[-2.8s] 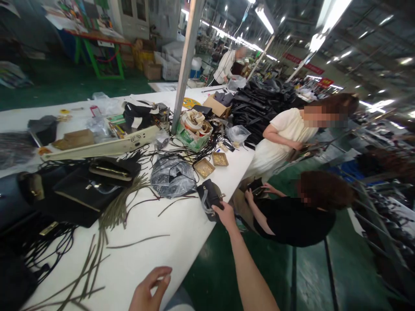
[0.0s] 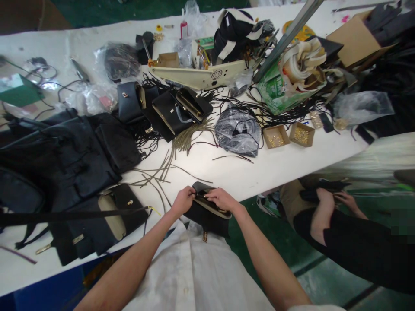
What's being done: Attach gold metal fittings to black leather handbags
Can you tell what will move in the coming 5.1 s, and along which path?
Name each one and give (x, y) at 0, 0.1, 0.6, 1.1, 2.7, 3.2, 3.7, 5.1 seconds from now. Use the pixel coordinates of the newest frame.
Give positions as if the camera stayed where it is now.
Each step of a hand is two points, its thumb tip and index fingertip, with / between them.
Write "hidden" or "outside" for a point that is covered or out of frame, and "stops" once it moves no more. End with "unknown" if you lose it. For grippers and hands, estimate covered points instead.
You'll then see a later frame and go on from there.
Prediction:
black leather handbag with plastic-wrapped handle: (207, 212) (207, 211) (211, 208) (211, 206) hidden (218, 190) (211, 188) (217, 203)

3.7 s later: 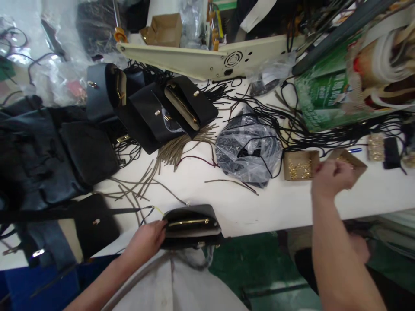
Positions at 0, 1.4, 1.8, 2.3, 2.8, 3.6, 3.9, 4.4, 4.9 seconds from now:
black leather handbag with plastic-wrapped handle: (191, 227) (196, 249) (197, 252) (195, 257) (193, 254) (194, 256) (194, 253) (191, 252) (192, 250)
left hand: (165, 230)/(170, 230) (180, 242)/(182, 237) (180, 238)/(182, 234) (179, 238)/(182, 233) (180, 238)/(183, 233) (179, 242)/(182, 237) (178, 241)/(180, 235) (181, 238)/(182, 231) (179, 237)/(181, 229)
right hand: (321, 163)/(293, 166) (172, 243)/(179, 243) (169, 241)/(174, 239) (173, 241)/(171, 243) (171, 241)/(170, 242) (174, 241)/(173, 236) (175, 241)/(172, 236) (173, 246)/(167, 244) (178, 242)/(177, 237)

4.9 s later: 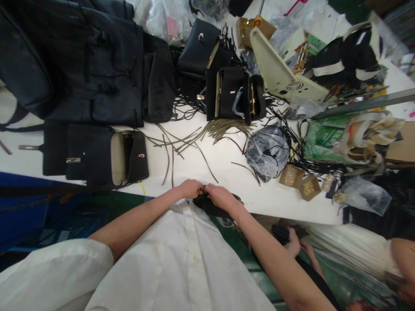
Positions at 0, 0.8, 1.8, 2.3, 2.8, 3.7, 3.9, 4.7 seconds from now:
black leather handbag with plastic-wrapped handle: (215, 205) (218, 208) (218, 204) (215, 202) (212, 199) (206, 204) (207, 204) (208, 210)
left hand: (204, 194)/(204, 190) (203, 195)/(201, 193) (203, 193)/(198, 192) (202, 192)/(198, 190) (199, 189)/(196, 186) (197, 185)/(195, 183) (195, 190)/(189, 194) (200, 190)/(195, 191)
right hand: (206, 196)/(205, 193) (209, 206)/(212, 209) (209, 196)/(210, 198) (208, 192)/(206, 192) (211, 195)/(208, 195) (203, 198)/(201, 200) (204, 197)/(201, 198) (202, 195)/(198, 198)

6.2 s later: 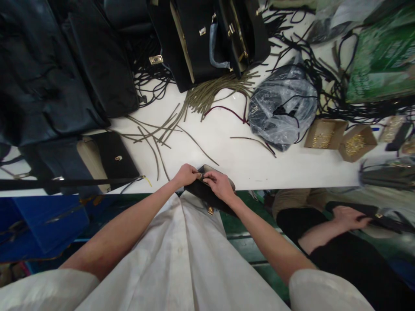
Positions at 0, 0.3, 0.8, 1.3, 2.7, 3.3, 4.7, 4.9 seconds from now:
black leather handbag with plastic-wrapped handle: (209, 191) (209, 191) (209, 192) (209, 191) (210, 192) (209, 195) (213, 206) (212, 205)
left hand: (202, 173)/(198, 174) (202, 175)/(198, 176) (204, 174)/(201, 175) (205, 169)/(203, 169) (206, 177)/(203, 177) (206, 181)/(199, 182) (203, 196)/(207, 189) (203, 195)/(207, 190)
right hand: (205, 179)/(202, 178) (206, 181)/(202, 182) (204, 179)/(201, 180) (206, 179)/(205, 178) (205, 177)/(203, 175) (205, 180)/(202, 179) (209, 189)/(207, 189) (209, 189)/(206, 189)

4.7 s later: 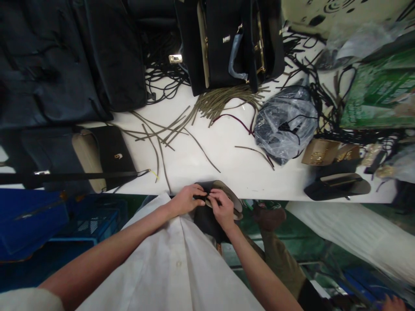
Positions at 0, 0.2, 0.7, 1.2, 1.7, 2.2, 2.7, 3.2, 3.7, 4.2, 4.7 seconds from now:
black leather handbag with plastic-wrapped handle: (214, 214) (214, 213) (213, 212) (218, 212) (222, 206) (223, 205) (223, 204) (223, 202) (224, 197) stops
left hand: (205, 203)/(209, 197) (204, 203)/(209, 197) (202, 201)/(211, 195) (210, 194)/(208, 191) (212, 187)/(206, 192) (212, 187)/(205, 193) (212, 186)/(206, 193) (212, 183)/(207, 190) (209, 179)/(208, 187) (210, 180)/(212, 184) (213, 180)/(215, 183)
right hand: (211, 196)/(209, 197) (211, 197)/(208, 196) (213, 197)/(209, 195) (213, 191)/(213, 189) (213, 191)/(214, 190) (218, 195)/(216, 193) (216, 194)/(214, 196) (215, 190)/(216, 194) (220, 184)/(216, 186) (217, 190)/(211, 191) (219, 186)/(213, 187)

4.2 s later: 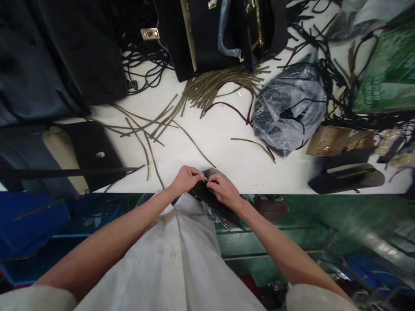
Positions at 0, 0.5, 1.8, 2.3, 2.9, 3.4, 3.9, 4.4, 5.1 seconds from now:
black leather handbag with plastic-wrapped handle: (215, 195) (216, 196) (215, 205) (215, 207) (217, 211) (214, 209) (216, 210) (218, 217) (213, 210)
left hand: (203, 177)/(206, 180) (206, 177)/(209, 180) (209, 185)/(214, 188) (204, 181)/(210, 178) (215, 180)/(211, 187) (212, 177)/(211, 187) (216, 178)/(218, 185) (217, 184)/(220, 190) (210, 185)/(209, 194)
right hand: (212, 187)/(205, 189) (213, 182)/(206, 184) (216, 189)/(212, 188) (215, 195)/(211, 197) (222, 196)/(218, 197) (221, 194)/(217, 195) (222, 191)/(220, 193) (221, 194)/(225, 193) (217, 193)/(221, 187)

